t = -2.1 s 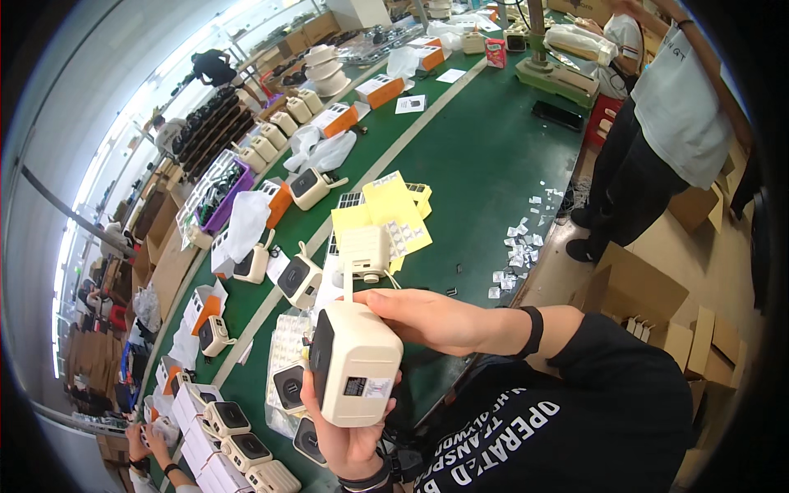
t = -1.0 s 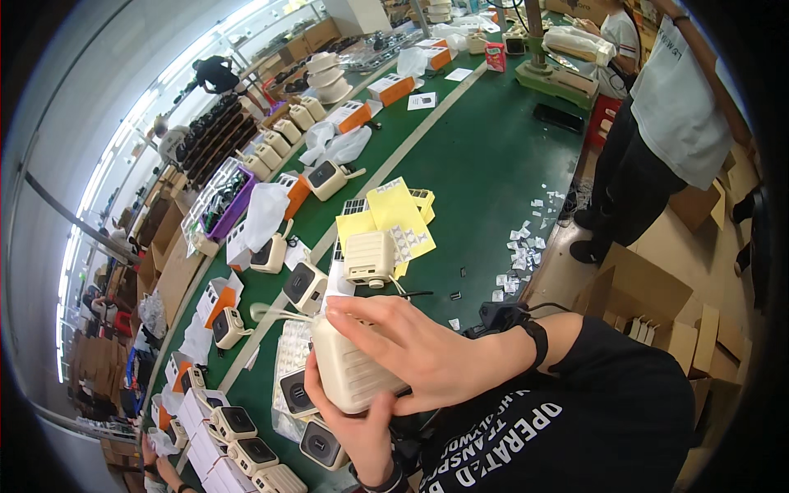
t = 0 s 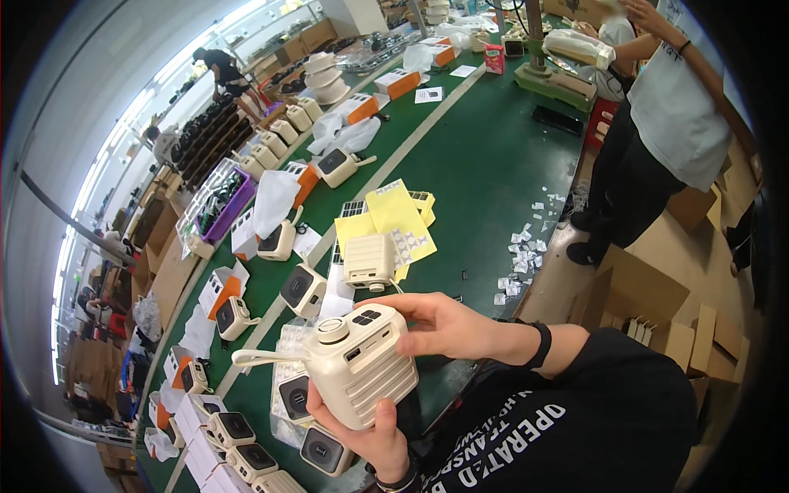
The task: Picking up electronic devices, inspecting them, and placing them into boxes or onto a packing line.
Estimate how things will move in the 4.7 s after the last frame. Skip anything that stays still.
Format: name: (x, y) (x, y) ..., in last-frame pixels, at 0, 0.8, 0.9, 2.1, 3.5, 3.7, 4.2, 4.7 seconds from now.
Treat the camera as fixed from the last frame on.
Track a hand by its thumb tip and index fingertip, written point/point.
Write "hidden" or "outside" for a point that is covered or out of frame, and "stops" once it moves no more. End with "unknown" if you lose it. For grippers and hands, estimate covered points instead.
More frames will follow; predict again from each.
cream portable speaker: (360, 366) (329, 206) (331, 193) (340, 151) stops
cream portable speaker: (276, 240) (276, 240) (276, 240) (268, 216) hidden hidden (345, 358) (333, 357)
left hand: (385, 400)/(312, 375) (314, 399)/(281, 370) (310, 402)/(278, 373) (226, 402)/(223, 384) (344, 231)/(344, 204) (347, 298)/(338, 266) (279, 365)/(307, 334) (271, 376)/(297, 344)
right hand: (392, 333)/(359, 307) (321, 208)/(338, 174) (323, 201)/(339, 169) (296, 226)/(280, 187) (363, 358)/(310, 283) (430, 401)/(367, 350) (383, 395)/(353, 286) (376, 400)/(337, 300)

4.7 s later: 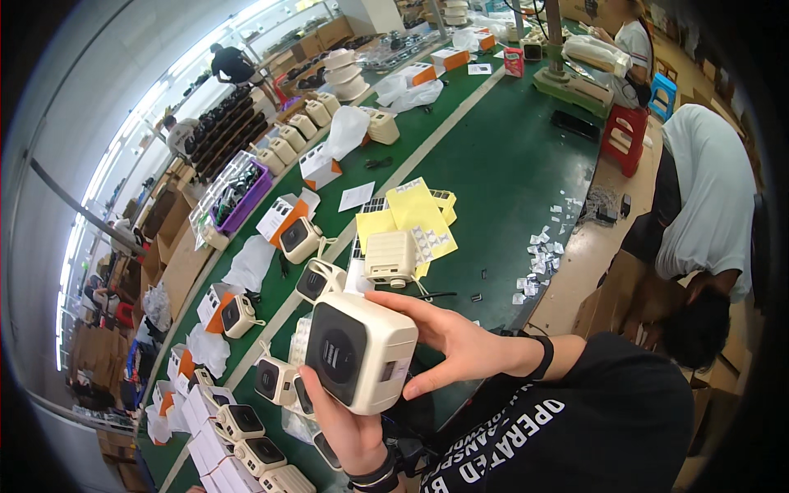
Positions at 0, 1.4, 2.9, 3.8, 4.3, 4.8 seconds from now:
cream portable speaker: (360, 352) (381, 381) (503, 155) stops
cream portable speaker: (300, 239) (300, 239) (340, 195) (346, 418) (340, 393) (345, 396)
left hand: (297, 371)/(323, 339) (355, 416)/(347, 359) (302, 446)/(281, 420) (368, 448)/(315, 413) (307, 403)/(341, 364) (297, 423)/(314, 384)
right hand: (408, 395)/(370, 296) (376, 334)/(355, 329) (335, 213)/(345, 177) (425, 418)/(379, 425) (392, 429)/(358, 329) (400, 428)/(344, 355)

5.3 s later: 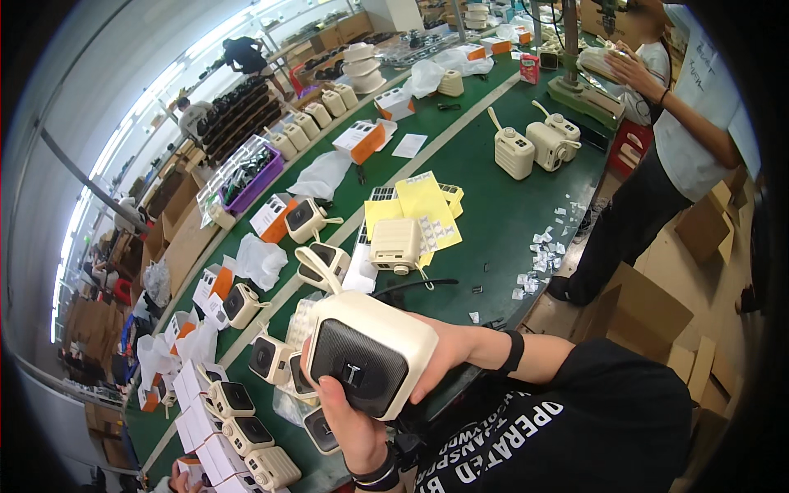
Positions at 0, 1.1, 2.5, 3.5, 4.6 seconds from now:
cream portable speaker: (367, 355) (376, 280) (440, 107) stops
cream portable speaker: (304, 219) (304, 219) (272, 362) (329, 401) (334, 359)
left hand: (315, 375)/(315, 338) (364, 367)/(311, 337) (329, 421)/(263, 373) (337, 438)/(301, 392) (308, 373)/(334, 337)
right hand: (415, 401)/(350, 331) (359, 263)/(361, 243) (374, 363)/(330, 370) (416, 414)/(365, 350) (366, 397)/(352, 301)

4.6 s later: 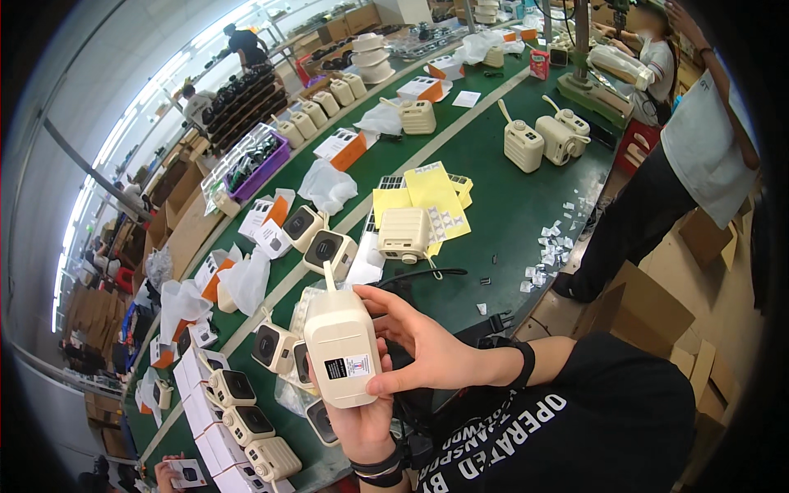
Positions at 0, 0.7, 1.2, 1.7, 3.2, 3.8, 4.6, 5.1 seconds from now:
cream portable speaker: (343, 349) (374, 355) (414, 308) (396, 146) (405, 139) stops
cream portable speaker: (302, 227) (302, 227) (302, 227) (302, 227) (363, 402) (342, 430) (335, 384) (346, 379)
left hand: (312, 365)/(339, 327) (303, 404)/(319, 344) (337, 382)/(343, 330) (331, 421)/(319, 384) (378, 435)/(325, 391) (298, 438)/(298, 384) (316, 387)/(346, 353) (307, 388)/(337, 351)
right hand: (373, 389)/(359, 290) (398, 359)/(362, 311) (401, 322)/(379, 298) (388, 149)/(401, 131) (443, 399)/(412, 407) (415, 430)/(378, 337) (390, 422)/(371, 313) (384, 416)/(366, 312)

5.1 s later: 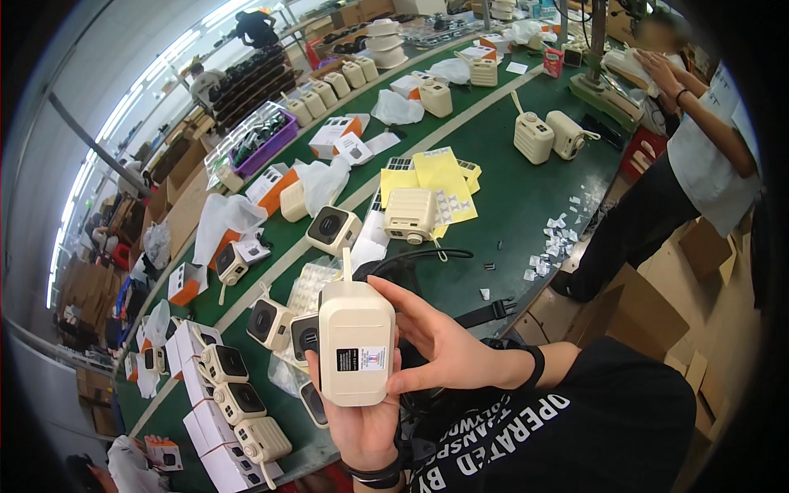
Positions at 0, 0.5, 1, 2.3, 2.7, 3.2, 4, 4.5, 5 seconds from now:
cream portable speaker: (355, 344) (365, 343) (374, 358) (365, 336) (387, 320) (507, 137) (516, 140) stops
cream portable speaker: (295, 201) (295, 201) (295, 201) (295, 201) (295, 201) (295, 201) (278, 149) (318, 338) (402, 386)
left hand: (304, 361)/(338, 323) (308, 376)/(341, 331) (317, 384)/(330, 339) (312, 383)/(327, 327) (342, 363)/(347, 317) (327, 386)/(335, 329) (302, 412)/(312, 381) (274, 397)/(259, 336) (399, 419)/(334, 337)
right hand: (388, 393)/(372, 281) (394, 393)/(373, 276) (418, 409)/(366, 282) (372, 302)/(361, 288) (399, 306)/(383, 267) (494, 146)/(510, 122) (355, 147)/(361, 140) (386, 353)/(293, 270) (473, 391)/(399, 332)

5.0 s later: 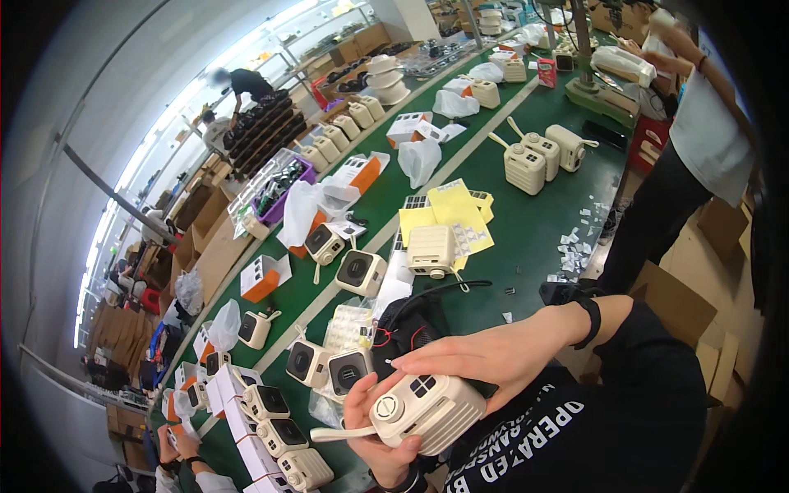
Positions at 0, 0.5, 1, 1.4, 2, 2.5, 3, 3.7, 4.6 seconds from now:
cream portable speaker: (425, 409) (438, 410) (423, 393) (410, 386) (389, 391) (387, 382) (382, 381) (396, 386) (393, 138)
left hand: (419, 436)/(364, 374) (412, 424)/(373, 375) (361, 402)/(367, 368) (340, 416)/(347, 371) (344, 427)/(365, 370) (338, 423)/(354, 369) (338, 421)/(348, 366) (374, 425)/(357, 363) (273, 429)/(272, 409)
right hand: (486, 409)/(413, 367) (493, 411)/(423, 379) (479, 420)/(407, 333) (446, 425)/(403, 335) (429, 432)/(411, 376) (420, 405)/(398, 334) (415, 400)/(391, 350) (412, 396)/(381, 326) (401, 162)/(408, 139)

